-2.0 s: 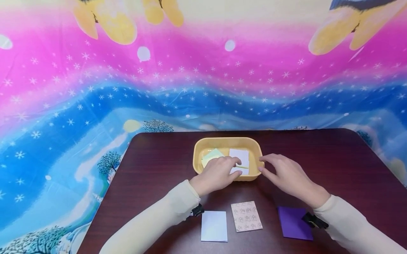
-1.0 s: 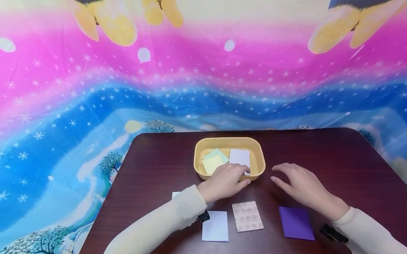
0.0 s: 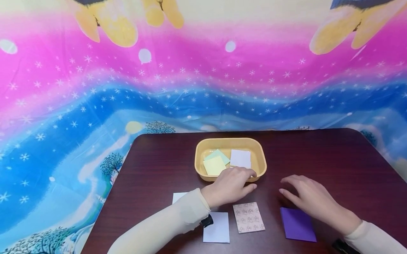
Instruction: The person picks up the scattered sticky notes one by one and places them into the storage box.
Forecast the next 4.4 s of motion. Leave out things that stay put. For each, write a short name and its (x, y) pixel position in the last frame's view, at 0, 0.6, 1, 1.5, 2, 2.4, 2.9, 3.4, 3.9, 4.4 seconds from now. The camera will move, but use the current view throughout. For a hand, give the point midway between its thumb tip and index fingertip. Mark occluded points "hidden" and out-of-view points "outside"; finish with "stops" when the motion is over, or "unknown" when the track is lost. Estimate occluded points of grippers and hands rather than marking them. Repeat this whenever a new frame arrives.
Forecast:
left hand: (259, 181) (264, 188) (266, 192) (266, 199) (266, 202) stops
right hand: (283, 187) (286, 199) (286, 204) (288, 214) (290, 219) (293, 220) (294, 221) (295, 218) (294, 214) (295, 212)

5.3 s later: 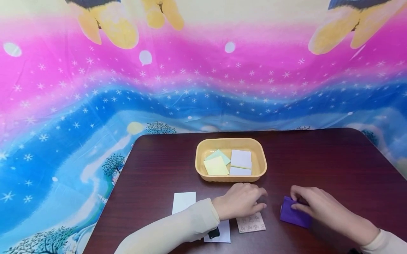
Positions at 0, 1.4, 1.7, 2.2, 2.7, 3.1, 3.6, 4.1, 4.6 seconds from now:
dark purple sticky note pad: (296, 212) (292, 202) (292, 200) (292, 197) (291, 194) (289, 190) (286, 187) (284, 184) (281, 181)
left hand: (269, 202) (269, 194) (270, 191) (270, 187) (270, 183) (269, 180) (267, 177) (266, 174) (263, 171)
right hand: (297, 205) (294, 197) (294, 195) (294, 192) (293, 189) (291, 186) (287, 183) (286, 180) (283, 176)

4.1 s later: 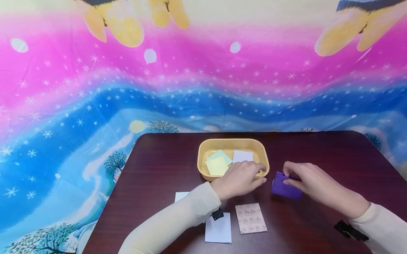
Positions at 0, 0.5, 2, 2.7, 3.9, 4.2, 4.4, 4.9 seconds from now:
dark purple sticky note pad: (287, 186) (284, 182) (273, 173) (267, 167) (254, 162) (252, 161) (252, 163) (252, 165)
left hand: (268, 175) (266, 172) (259, 164) (256, 161) (248, 158) (245, 158) (244, 158) (243, 160)
right hand: (289, 182) (286, 178) (275, 167) (268, 162) (255, 157) stops

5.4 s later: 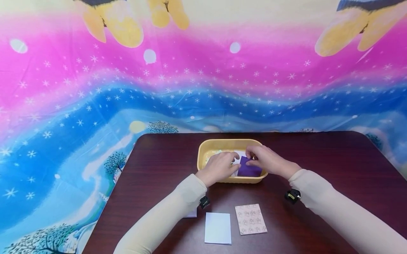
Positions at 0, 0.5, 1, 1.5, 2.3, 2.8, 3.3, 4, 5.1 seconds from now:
left hand: (242, 162) (241, 163) (241, 164) (241, 162) (239, 162) (237, 162) (235, 163) (231, 165) (218, 161)
right hand: (250, 162) (248, 162) (248, 164) (247, 162) (247, 162) (245, 164) (244, 167) (237, 173) (232, 174)

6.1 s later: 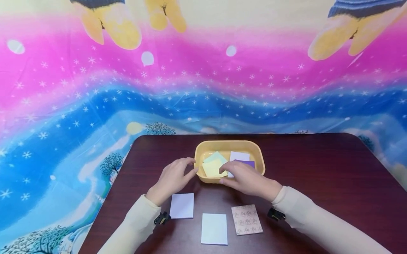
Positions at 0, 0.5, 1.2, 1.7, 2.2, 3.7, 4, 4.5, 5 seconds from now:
pale lavender sticky note pad: (182, 206) (182, 206) (182, 206) (182, 206) (182, 206) (183, 209) (185, 205) (187, 199) (190, 196)
left hand: (198, 167) (189, 175) (188, 190) (186, 198) (186, 204) (187, 200) (189, 197) (191, 192) (193, 188)
right hand: (222, 178) (217, 182) (212, 189) (208, 196) (207, 198) (206, 190) (206, 188) (206, 185) (208, 179)

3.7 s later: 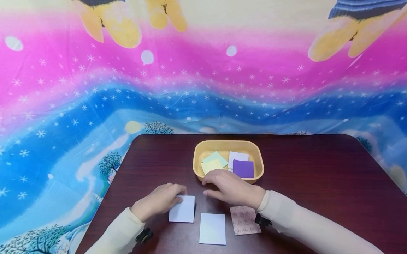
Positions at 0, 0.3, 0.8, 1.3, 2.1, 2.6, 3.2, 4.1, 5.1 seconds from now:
pale lavender sticky note pad: (182, 209) (183, 205) (186, 199) (189, 196) (193, 188) (198, 183) (200, 179) (206, 168) (211, 164)
left hand: (185, 200) (188, 197) (190, 191) (192, 188) (196, 181) (200, 176) (202, 171) (208, 160) (213, 156)
right hand: (205, 190) (205, 188) (205, 185) (207, 179) (210, 174) (213, 170) (218, 166) (223, 162) (229, 158)

